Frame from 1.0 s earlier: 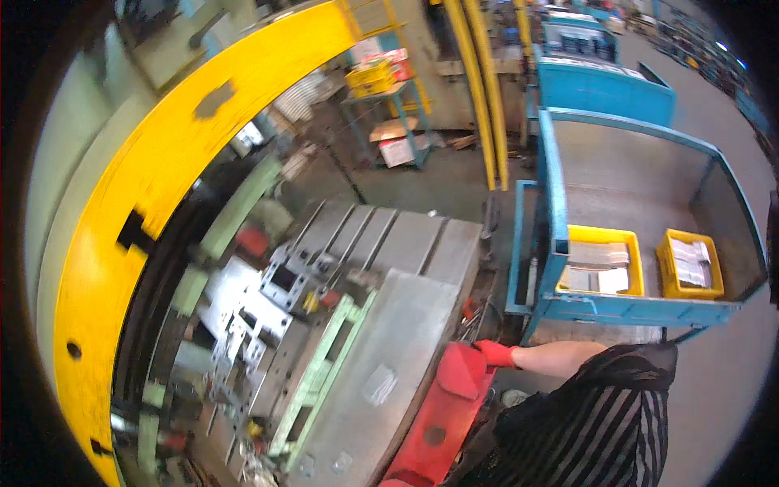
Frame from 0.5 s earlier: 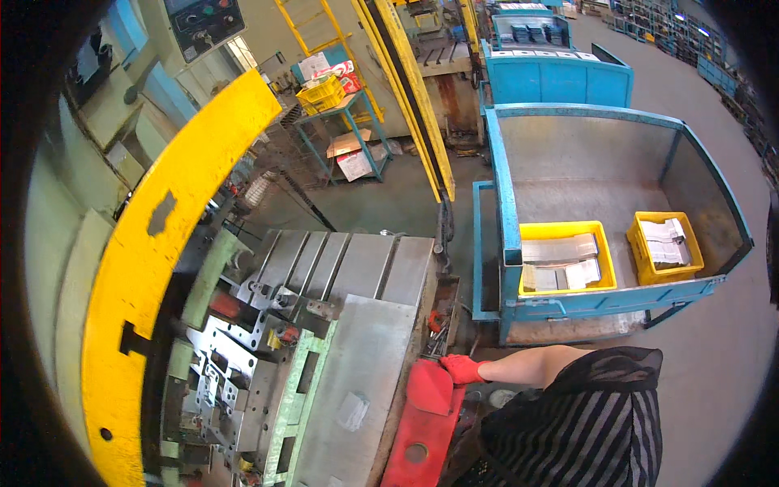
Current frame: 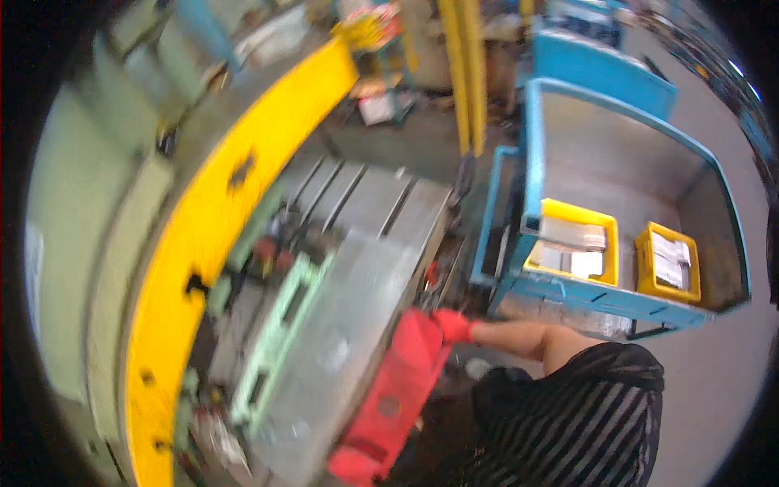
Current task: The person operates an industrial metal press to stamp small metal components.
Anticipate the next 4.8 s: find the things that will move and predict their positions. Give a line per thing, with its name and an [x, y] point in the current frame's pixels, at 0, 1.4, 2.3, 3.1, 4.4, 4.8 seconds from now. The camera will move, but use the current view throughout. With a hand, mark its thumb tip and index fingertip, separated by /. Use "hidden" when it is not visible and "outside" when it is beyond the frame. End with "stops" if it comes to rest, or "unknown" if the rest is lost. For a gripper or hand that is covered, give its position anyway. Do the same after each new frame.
small flat rectangular metal blank: hidden [337, 326] [349, 337] [328, 358] [333, 340] [323, 332]
left hand: [318, 338]/[320, 331] [286, 464]/[276, 461] [186, 321]/[181, 327] [309, 388]/[301, 383] [314, 380]/[314, 377] [323, 385]/[320, 380]
right hand: [434, 333]/[435, 321] [343, 313]/[343, 314] [343, 313]/[348, 309] [327, 341]/[335, 342] [346, 341]/[332, 324] [339, 329]/[327, 322]

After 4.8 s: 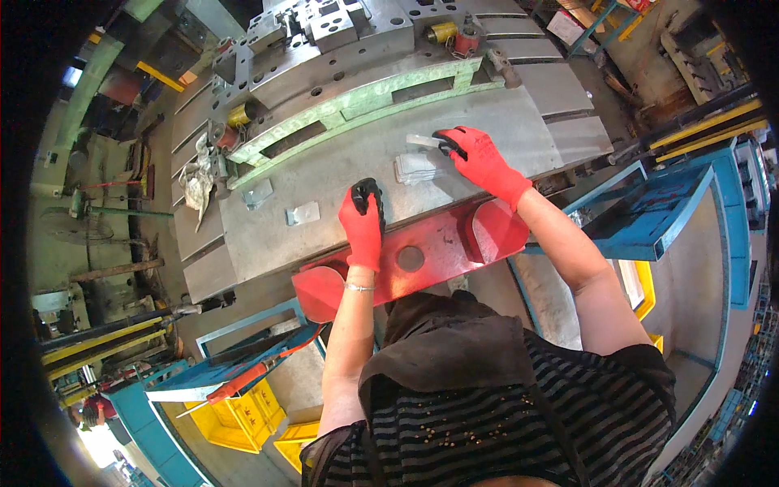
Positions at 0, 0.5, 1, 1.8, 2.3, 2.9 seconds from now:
small flat rectangular metal blank: [426, 142] [449, 124] [422, 163] [460, 150] [441, 175] [413, 198]
left hand: [371, 193]/[371, 186] [371, 200]/[370, 188] [392, 154]/[408, 168] [393, 170]/[384, 180] [421, 177]/[424, 170] [384, 202]/[391, 197]
right hand: [446, 154]/[441, 137] [471, 138]/[470, 118] [446, 174]/[439, 154] [476, 159]/[472, 154] [462, 182]/[453, 169] [435, 196]/[422, 192]

